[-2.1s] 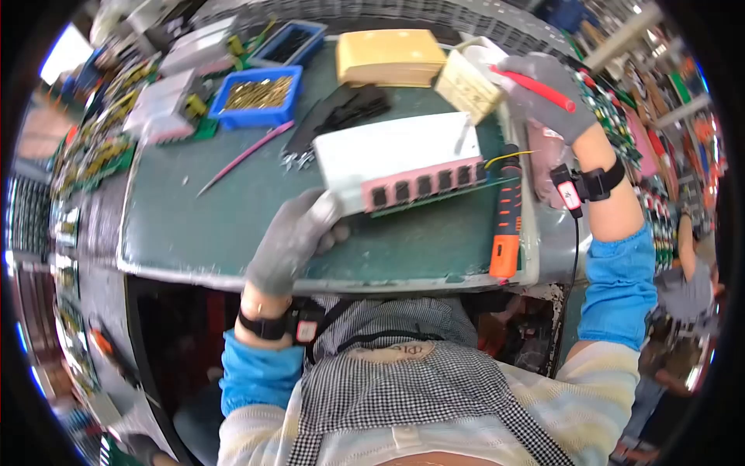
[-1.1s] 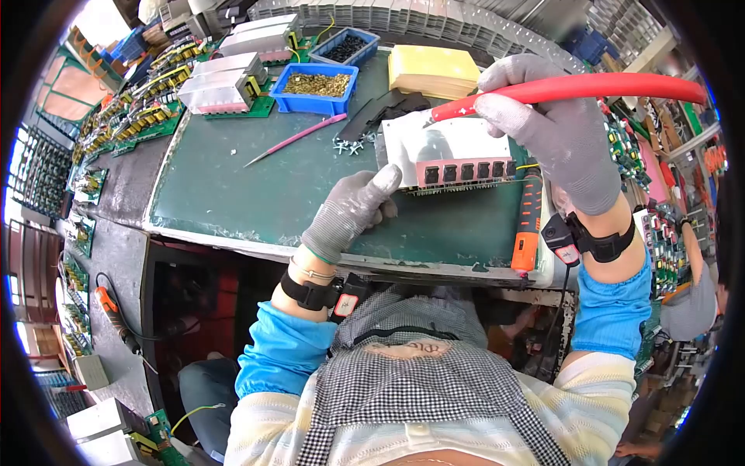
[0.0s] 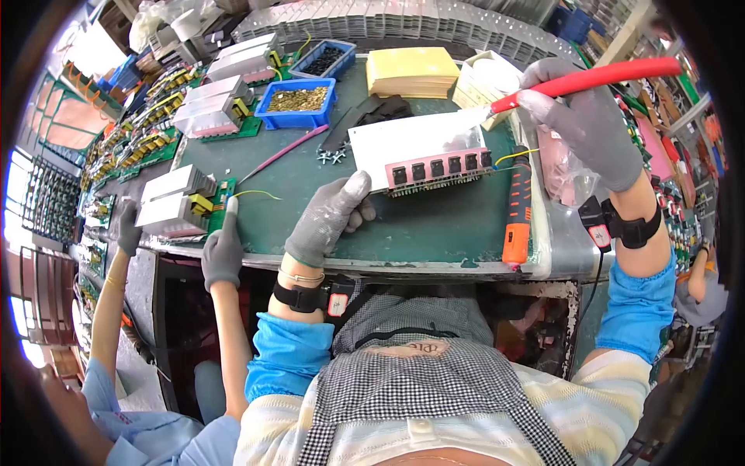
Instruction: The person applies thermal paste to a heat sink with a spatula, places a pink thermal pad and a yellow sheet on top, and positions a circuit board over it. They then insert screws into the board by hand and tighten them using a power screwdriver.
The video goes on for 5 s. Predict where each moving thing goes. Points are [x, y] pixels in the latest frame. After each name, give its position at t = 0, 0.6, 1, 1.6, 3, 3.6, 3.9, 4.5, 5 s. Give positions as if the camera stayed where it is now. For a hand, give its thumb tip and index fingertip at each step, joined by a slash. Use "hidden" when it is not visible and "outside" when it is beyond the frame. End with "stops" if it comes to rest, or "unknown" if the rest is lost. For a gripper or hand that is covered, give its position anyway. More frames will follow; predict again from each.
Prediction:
circuit board with aluminum heat sinks: [421, 153] [418, 150] [422, 159] [425, 165] [432, 221] [433, 227] stops
red-handled paste spatula: [570, 83] [492, 79] [552, 105] [635, 100] [570, 81] [453, 127] [505, 134] [474, 121] [504, 143]
left hand: [359, 172]/[374, 199] [362, 175]/[368, 204] [365, 186]/[374, 206] [365, 188]/[375, 203] [362, 233]/[354, 166] [357, 237]/[352, 176] [360, 235]/[354, 175] [359, 237]/[353, 178] [360, 238]/[347, 176]
right hand: [528, 99]/[532, 90] [449, 102]/[446, 89] [533, 118]/[528, 92] [592, 96]/[582, 79] [582, 76]/[567, 61] [449, 114]/[448, 118] [505, 112]/[501, 116] [485, 92]/[473, 103] [505, 115]/[503, 129]

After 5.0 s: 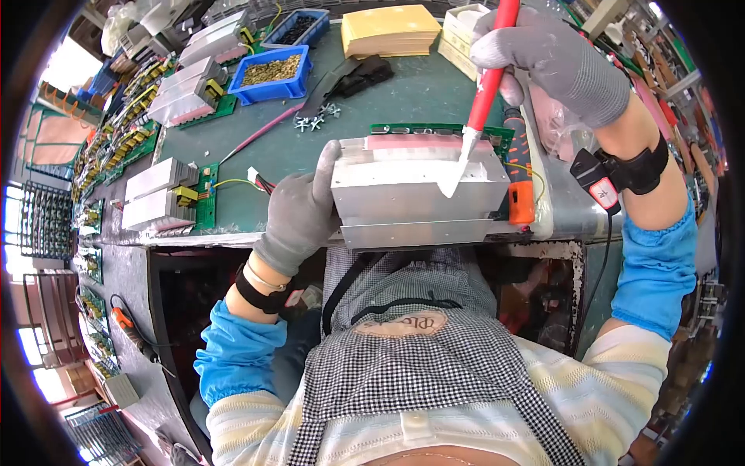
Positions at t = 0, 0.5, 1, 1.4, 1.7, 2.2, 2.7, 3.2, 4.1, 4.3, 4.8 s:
circuit board with aluminum heat sinks: [418, 189] [418, 188] [418, 189] [415, 190] [415, 185] [409, 152] stops
red-handled paste spatula: [490, 79] [480, 61] [501, 76] [530, 81] [518, 67] [615, 16] outside [522, 11] stops
left hand: [345, 206]/[324, 140] [346, 201]/[331, 137] [353, 203]/[330, 136] [353, 205]/[326, 136] [353, 202]/[326, 133] [359, 217]/[344, 135] [360, 221]/[341, 136] [367, 222]/[352, 141] [364, 222]/[347, 146] [367, 222]/[350, 147] [397, 229]/[341, 92]
right hand: [488, 50]/[488, 68] [491, 15]/[487, 48] [494, 54]/[499, 74] [530, 57]/[528, 68] [532, 38]/[517, 47] outside outside [549, 45]/[548, 43] [562, 162]/[557, 151] [566, 159]/[561, 153] [604, 169]/[583, 156]

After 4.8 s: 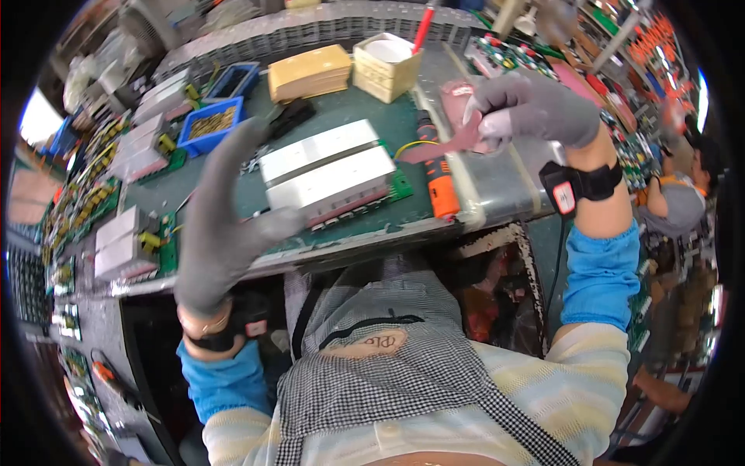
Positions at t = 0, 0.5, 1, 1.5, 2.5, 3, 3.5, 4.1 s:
pink thermal pad strip: [448, 144] [333, 227] [338, 233] [338, 193] [339, 195] [328, 198] [337, 198] [337, 198]
left hand: [307, 221]/[253, 125] [338, 243]/[334, 244] [308, 259]/[299, 257] [317, 212]/[293, 225] [310, 208]/[264, 180] [313, 210]/[255, 176] [282, 229]/[255, 192] [305, 236]/[264, 201]
right hand: [488, 132]/[469, 130] [335, 235]/[340, 216] [376, 225]/[383, 218] [372, 187]/[391, 188] [377, 177]/[396, 177] [315, 205]/[365, 133] [471, 144]/[476, 124] [487, 144]/[481, 136]

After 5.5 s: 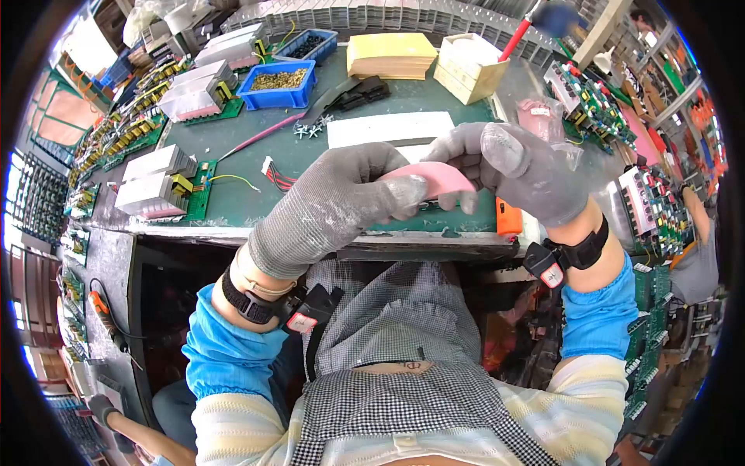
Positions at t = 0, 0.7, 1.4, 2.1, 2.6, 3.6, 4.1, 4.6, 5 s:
pink thermal pad strip: [434, 177] [385, 96] [390, 120] [393, 114] [394, 113] hidden hidden hidden hidden
yellow insulating sheet: hidden hidden hidden hidden hidden [395, 41] [397, 25] [412, 142] [400, 150]
left hand: [428, 186]/[411, 191] [336, 98]/[342, 98] [341, 122]/[353, 121] [360, 137]/[361, 125] [358, 133]/[358, 123] [369, 63]/[367, 20] [359, 58]/[347, 6] [378, 188]/[365, 98] [334, 139]/[320, 113]
right hand: [472, 150]/[434, 163] [433, 92]/[427, 91] [433, 115]/[423, 115] [443, 140]/[416, 85] [442, 138]/[412, 86] [491, 133]/[471, 88] [505, 108]/[498, 73] [461, 142]/[453, 126] [456, 149]/[449, 131]

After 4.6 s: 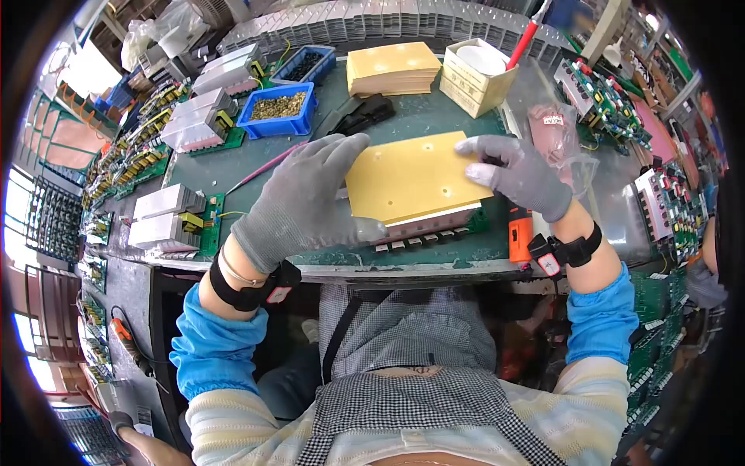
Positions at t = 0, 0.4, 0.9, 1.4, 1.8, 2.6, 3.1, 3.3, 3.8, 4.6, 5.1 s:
yellow insulating sheet: [417, 177] [405, 183] [407, 183] [400, 186] stops
small black screw: hidden hidden hidden hidden hidden hidden [320, 210] [316, 223] [371, 164] stops
left hand: [382, 236]/[363, 137] [336, 179]/[320, 147] [343, 181]/[331, 154] [298, 77]/[296, 67] [302, 79]/[310, 74] [317, 87]/[326, 81] [314, 202]/[330, 204] [317, 221]/[335, 220] [261, 197]/[286, 187] [292, 147]/[319, 155] [302, 176]/[324, 191]
right hand: [469, 174]/[460, 153] [464, 182]/[456, 159] [468, 182]/[458, 157] [487, 182]/[470, 144] [496, 180]/[482, 139] [419, 108]/[379, 57] [323, 186]/[262, 162] [325, 201]/[275, 172] [377, 148]/[357, 118] [340, 145]/[314, 111] [322, 183]/[297, 152]

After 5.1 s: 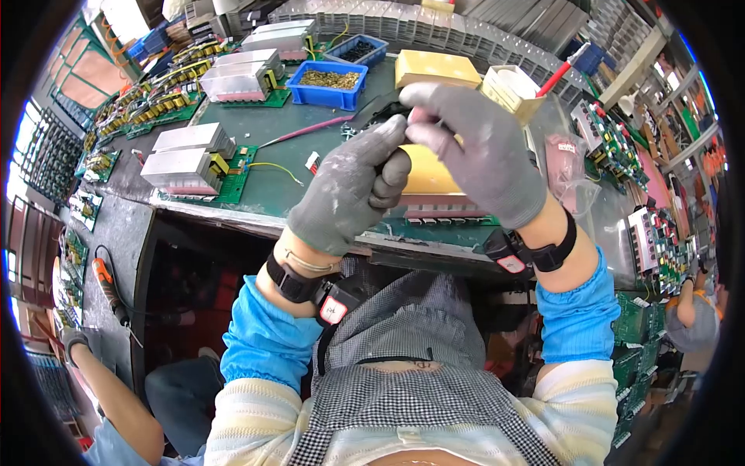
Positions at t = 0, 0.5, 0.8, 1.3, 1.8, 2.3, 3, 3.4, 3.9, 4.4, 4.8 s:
small black screw: [406, 123] [468, 143] [467, 143] hidden hidden hidden hidden hidden [460, 130] hidden hidden
small black screw: hidden hidden hidden hidden hidden hidden hidden [360, 159] [466, 137] [449, 164] [434, 176]
left hand: [386, 125]/[404, 142] [322, 162]/[329, 145] [321, 156]/[340, 149] [349, 139]/[378, 155] [368, 160]/[393, 184] [329, 167]/[343, 139] [336, 150]/[364, 150] [348, 148]/[375, 149] [295, 10]/[327, 22] [393, 181]/[365, 76] [397, 218]/[369, 119]
right hand: [417, 128]/[410, 95] [470, 135]/[470, 118] [466, 136]/[466, 119] [417, 154]/[409, 116] [393, 172]/[377, 135] [463, 143]/[454, 115] [381, 162]/[367, 128] [373, 161]/[359, 138] [478, 132]/[470, 113] [462, 155]/[447, 133] [441, 167]/[432, 150]

